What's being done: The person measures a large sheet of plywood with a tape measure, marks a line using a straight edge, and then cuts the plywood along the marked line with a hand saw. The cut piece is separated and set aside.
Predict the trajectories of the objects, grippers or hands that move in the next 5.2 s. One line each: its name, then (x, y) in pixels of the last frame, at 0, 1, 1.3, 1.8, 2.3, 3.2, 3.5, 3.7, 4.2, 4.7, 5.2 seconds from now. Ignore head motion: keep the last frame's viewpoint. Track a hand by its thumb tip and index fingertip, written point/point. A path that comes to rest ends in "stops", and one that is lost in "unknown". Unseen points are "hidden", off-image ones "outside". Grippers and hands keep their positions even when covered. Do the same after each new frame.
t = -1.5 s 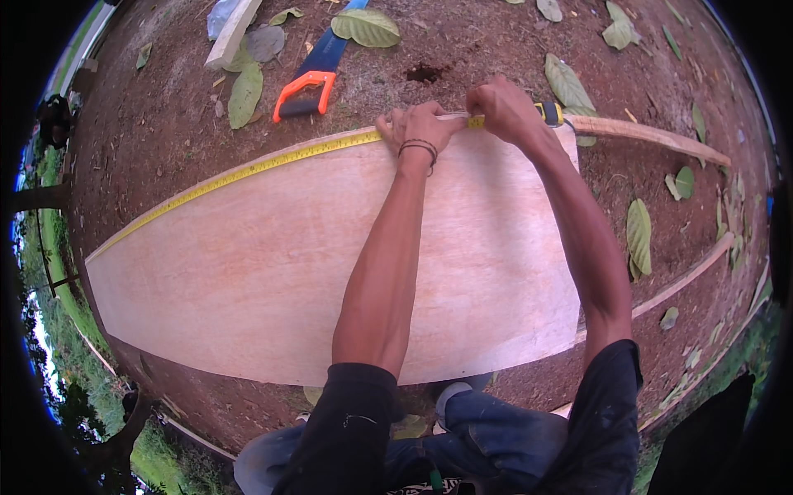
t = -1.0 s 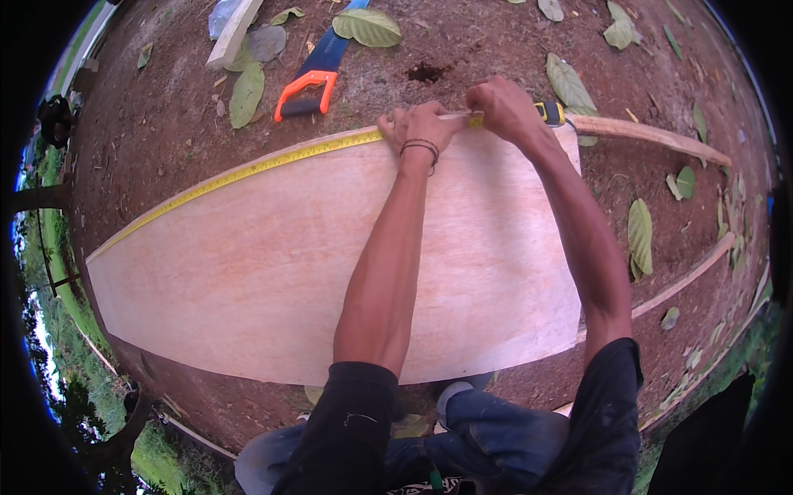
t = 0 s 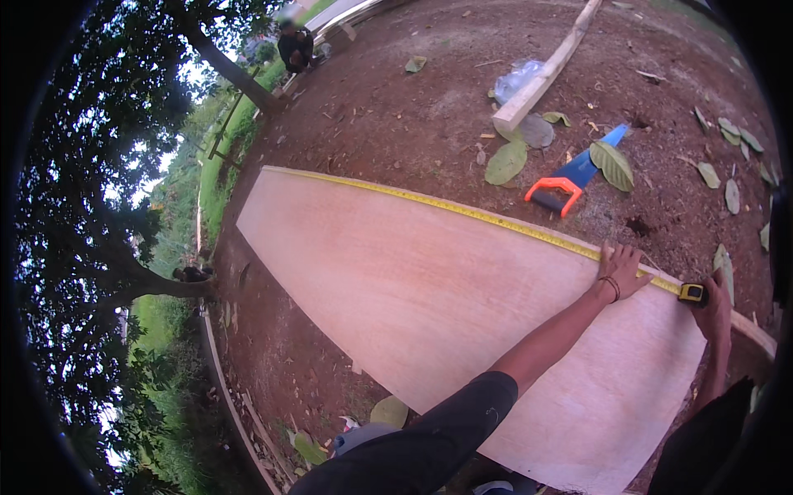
yellow and black tape measure: (693, 293) (521, 341) (481, 339) (470, 331) (449, 323) (476, 335) (476, 336) (477, 337) (477, 343) (569, 487) hidden
left hand: (652, 279)/(639, 251) (450, 372)/(440, 346) (443, 372)/(427, 348) (443, 373)/(427, 348) (443, 373)/(427, 348) (443, 373)/(426, 349) (443, 373)/(426, 349) (443, 374)/(426, 350) (439, 372)/(423, 349) (441, 378)/(435, 356) (492, 406)/(506, 394)
right hand: (694, 299)/(703, 286) (517, 352)/(527, 336) (476, 349)/(486, 335) (465, 342)/(473, 324) (444, 332)/(451, 314) (470, 345)/(479, 330) (472, 346)/(480, 329) (472, 346)/(480, 330) (473, 354)/(481, 339) (558, 492)/(575, 488) outside

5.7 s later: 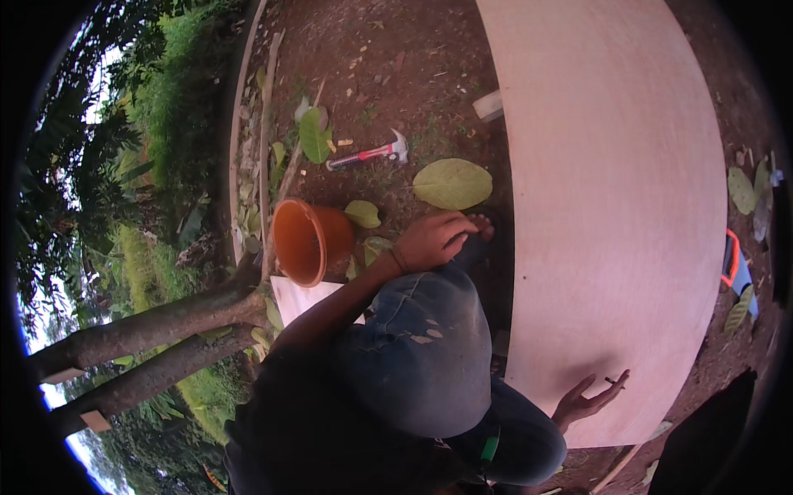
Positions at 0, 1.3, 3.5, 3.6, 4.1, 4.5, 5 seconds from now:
small square plywood panel: (307, 301) (325, 345) outside outside (619, 430) (577, 389) (574, 412)
short dark pencil: (615, 382) (633, 367) hidden hidden hidden hidden hidden
left hand: (458, 234)/(467, 226) (344, 315)/(341, 311) (99, 119)/(113, 92) outside (742, 294)/(743, 280) (607, 337)/(634, 327) (534, 380)/(575, 381)
right hand: (599, 376)/(626, 374) (615, 361)/(647, 362) (707, 383)/(741, 388) unknown

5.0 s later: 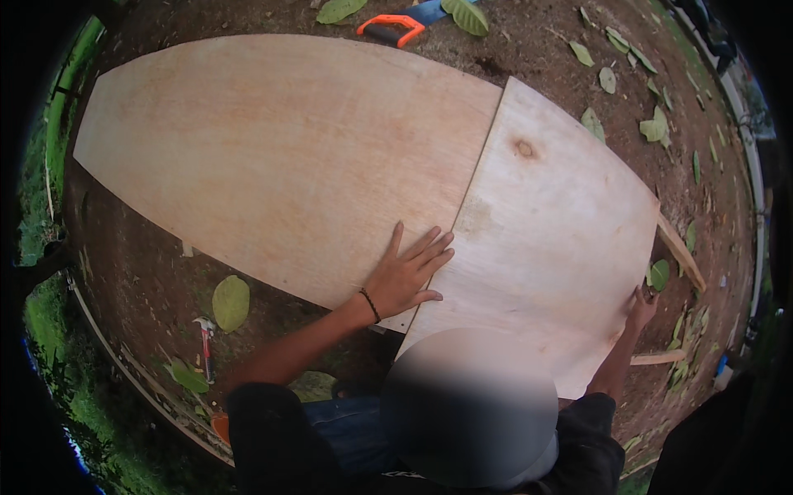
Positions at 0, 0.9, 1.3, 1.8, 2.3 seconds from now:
short dark pencil: hidden (536, 104) (542, 111) (548, 119) (547, 117)
left hand: (437, 299)/(452, 251) (453, 295)/(460, 247) (483, 300)/(464, 249) (495, 307)/(475, 259) (497, 313)/(479, 264)
right hand: (638, 284)/(655, 283) (512, 126)/(544, 91) (515, 129)/(548, 97) (523, 138)/(554, 103) (523, 136)/(555, 103)

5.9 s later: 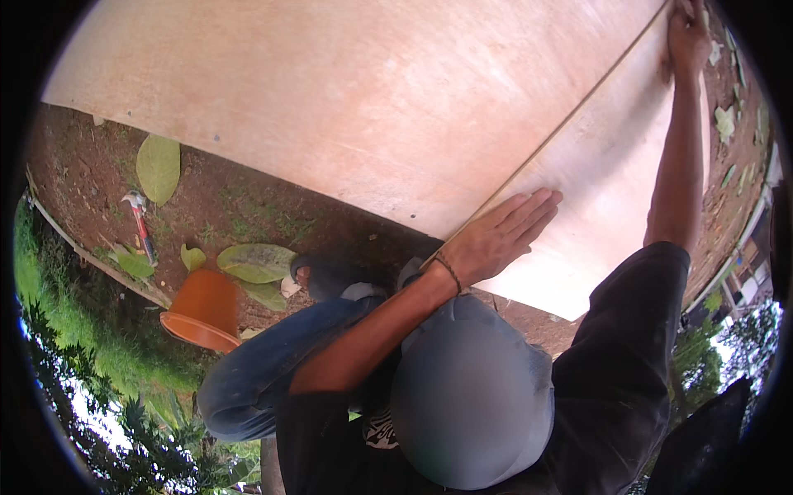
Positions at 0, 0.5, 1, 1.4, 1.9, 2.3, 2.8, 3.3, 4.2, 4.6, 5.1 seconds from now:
small square plywood panel: (607, 192) (615, 169) (607, 159) (613, 168) (623, 163) (623, 164) (625, 161) (628, 163) (616, 173) stops
short dark pencil: hidden outside outside (669, 4) (666, 8) (659, 4) outside (650, 17) (641, 29) (592, 125) (555, 135)
left hand: (528, 248)/(553, 207) (516, 245)/(541, 208) (573, 207)/(593, 164) (618, 158)/(644, 109) unknown

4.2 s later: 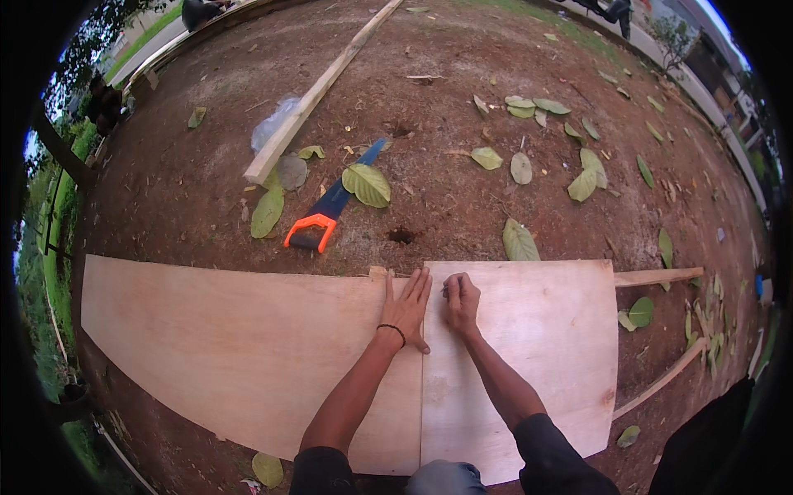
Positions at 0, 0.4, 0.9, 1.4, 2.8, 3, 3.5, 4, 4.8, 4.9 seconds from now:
short dark pencil: (445, 291) (465, 372) (459, 388) (454, 378) (431, 277) (431, 279) (437, 300) (443, 323) (438, 363) (438, 367)
left hand: (423, 350)/(427, 275) (422, 345)/(427, 268) (424, 341)/(430, 267) (425, 331)/(428, 262) (427, 266)/(429, 256) (425, 263)/(429, 256) (429, 276)/(425, 259) (439, 263)/(431, 250) (436, 262)/(426, 251) (435, 258)/(423, 247)
right hand: (453, 275)/(448, 283) (476, 356)/(466, 365) (459, 379)/(457, 391) (449, 375)/(455, 388) (430, 277)/(432, 274) (430, 279)/(428, 271) (423, 482)/(427, 480) (445, 329)/(448, 328) (437, 307)/(439, 305) (434, 368)/(436, 369)

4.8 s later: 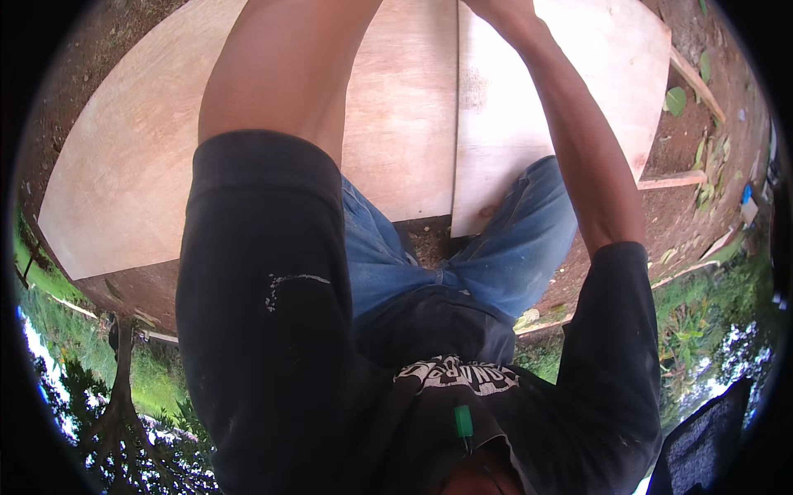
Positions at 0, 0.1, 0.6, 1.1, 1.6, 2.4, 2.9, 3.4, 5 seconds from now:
small square plywood panel: (558, 93) (558, 93) (558, 93) (558, 93) (558, 93) (558, 93) (558, 93) (558, 93) (678, 105)
short dark pencil: (471, 58) (469, 64) (467, 5) outside outside (482, 58) (463, 61) (561, 213) hidden
left hand: outside outside outside outside outside outside outside (430, 74)/(409, 31) (743, 182)/(738, 125)
right hand: outside (464, 65)/(468, 67) (460, 216)/(463, 214) outside (460, 160)/(465, 161) (486, 63)/(488, 63) (479, 66)/(472, 60) (552, 207)/(564, 212) (682, 226)/(679, 213)

